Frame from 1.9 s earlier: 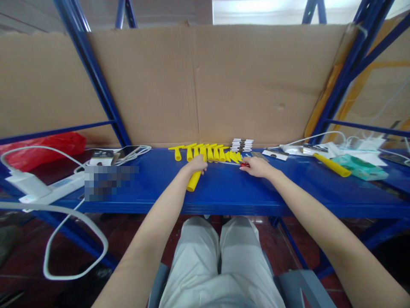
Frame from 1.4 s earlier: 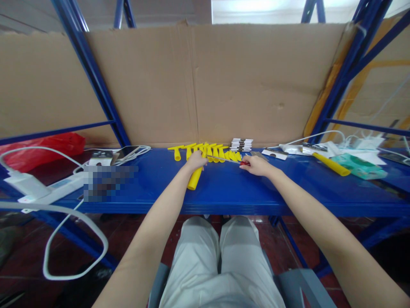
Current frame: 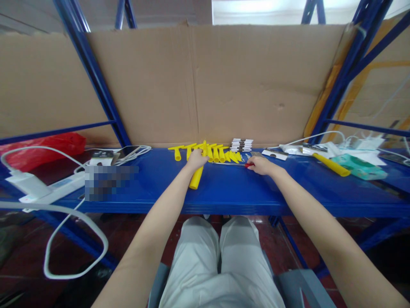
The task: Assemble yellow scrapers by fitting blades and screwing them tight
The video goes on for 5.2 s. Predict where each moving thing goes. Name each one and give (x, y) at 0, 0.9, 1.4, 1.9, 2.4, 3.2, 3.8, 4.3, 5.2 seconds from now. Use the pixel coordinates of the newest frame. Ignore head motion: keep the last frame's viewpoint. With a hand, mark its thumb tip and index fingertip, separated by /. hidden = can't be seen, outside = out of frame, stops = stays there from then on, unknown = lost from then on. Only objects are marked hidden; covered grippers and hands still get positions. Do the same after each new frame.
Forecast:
yellow scraper: (198, 173) (204, 172) (201, 172) (211, 154) (218, 159) (225, 156) (224, 155) (223, 154) (226, 154)
left hand: (206, 158)/(206, 157) (214, 162)/(211, 153) (211, 160)/(208, 150) (209, 160)/(208, 149) (215, 164)/(220, 157) (221, 161)/(232, 154) (219, 163)/(234, 154) (219, 161)/(230, 154) (224, 161)/(232, 155)
right hand: (248, 167)/(247, 167) (254, 165)/(253, 165) (253, 167)/(253, 162) (252, 162)/(251, 161) (252, 161)/(250, 162) (234, 160)/(236, 164) (233, 161)/(238, 165) (241, 156)/(241, 160) (243, 159)/(241, 159)

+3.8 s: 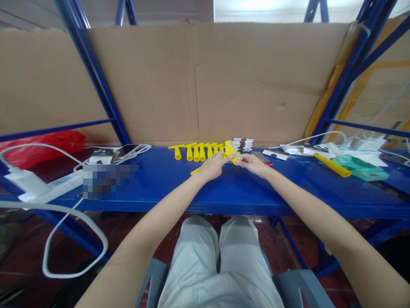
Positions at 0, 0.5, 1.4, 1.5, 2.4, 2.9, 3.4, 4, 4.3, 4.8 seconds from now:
left hand: (220, 163)/(235, 153) (220, 161)/(230, 153) (224, 161)/(233, 154) (225, 160)/(233, 154) (226, 161)/(235, 155) (226, 161)/(235, 156) (226, 161)/(236, 156) (218, 161)/(226, 155) stops
right hand: (234, 161)/(239, 164) (242, 156)/(242, 160) (243, 158)/(241, 158) (244, 159)/(242, 160) (244, 161)/(241, 161) (243, 162)/(241, 162) (244, 160)/(241, 161) (233, 149)/(232, 151) (227, 155)/(226, 157) (226, 157)/(228, 158)

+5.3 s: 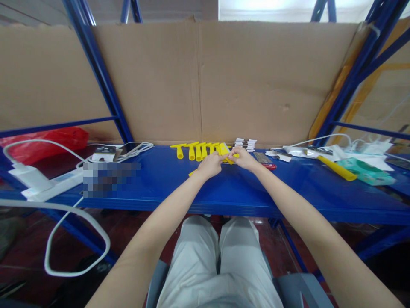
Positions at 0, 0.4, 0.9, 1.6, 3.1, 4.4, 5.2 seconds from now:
left hand: (220, 161)/(228, 156) (220, 161)/(228, 155) (220, 161)/(227, 155) (220, 161)/(227, 151) (224, 156)/(223, 141) (228, 159)/(227, 141) (228, 159)/(226, 142)

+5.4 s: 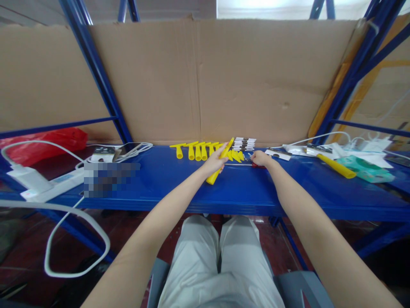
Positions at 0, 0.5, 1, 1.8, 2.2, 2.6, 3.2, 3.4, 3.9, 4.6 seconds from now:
yellow scraper: (221, 160) (220, 161) (218, 167) (218, 168) (217, 167) (218, 167) (218, 165) (218, 165) (215, 160) (214, 160)
left hand: (228, 159)/(226, 141) (227, 159)/(226, 142) (227, 162)/(227, 148) (227, 163)/(228, 149) (228, 163)/(229, 148) (229, 162)/(230, 148) (228, 159)/(229, 144) (228, 159)/(229, 144) (222, 152)/(220, 138) (220, 153)/(217, 140)
right hand: (253, 160)/(251, 162) (253, 154)/(249, 153) (236, 146)/(236, 148) (232, 151)/(233, 153) (230, 150)/(232, 147) (230, 149)/(229, 149) (229, 146)/(228, 147) (229, 145)/(228, 146) (238, 144)/(237, 142) (263, 163)/(261, 163)

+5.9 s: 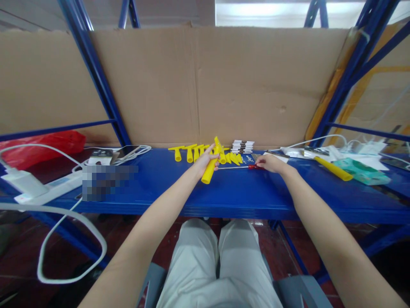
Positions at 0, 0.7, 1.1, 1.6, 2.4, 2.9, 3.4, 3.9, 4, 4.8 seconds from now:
red-handled screwdriver: (250, 167) (251, 167) (251, 167) (257, 158) (260, 155) (260, 155) (260, 155) (260, 156) (259, 156) (254, 160)
right hand: (257, 163)/(255, 166) (253, 168)/(249, 167) (255, 169)/(252, 167) (260, 161)/(259, 158) (264, 158)/(262, 155) (263, 158)/(262, 156) (264, 159)/(262, 156) (263, 159)/(262, 158) (261, 160)/(261, 159) (253, 164)/(258, 161)

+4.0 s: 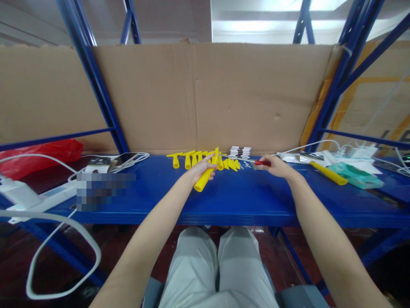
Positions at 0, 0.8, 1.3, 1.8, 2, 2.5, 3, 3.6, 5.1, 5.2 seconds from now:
red-handled screwdriver: (256, 163) (250, 166) stops
right hand: (258, 166)/(259, 165) (251, 170)/(255, 167) (250, 170)/(254, 170) (251, 169)/(255, 169) (252, 166)/(256, 167) (249, 168)/(252, 170) (248, 170)/(254, 174) (249, 170)/(255, 171) stops

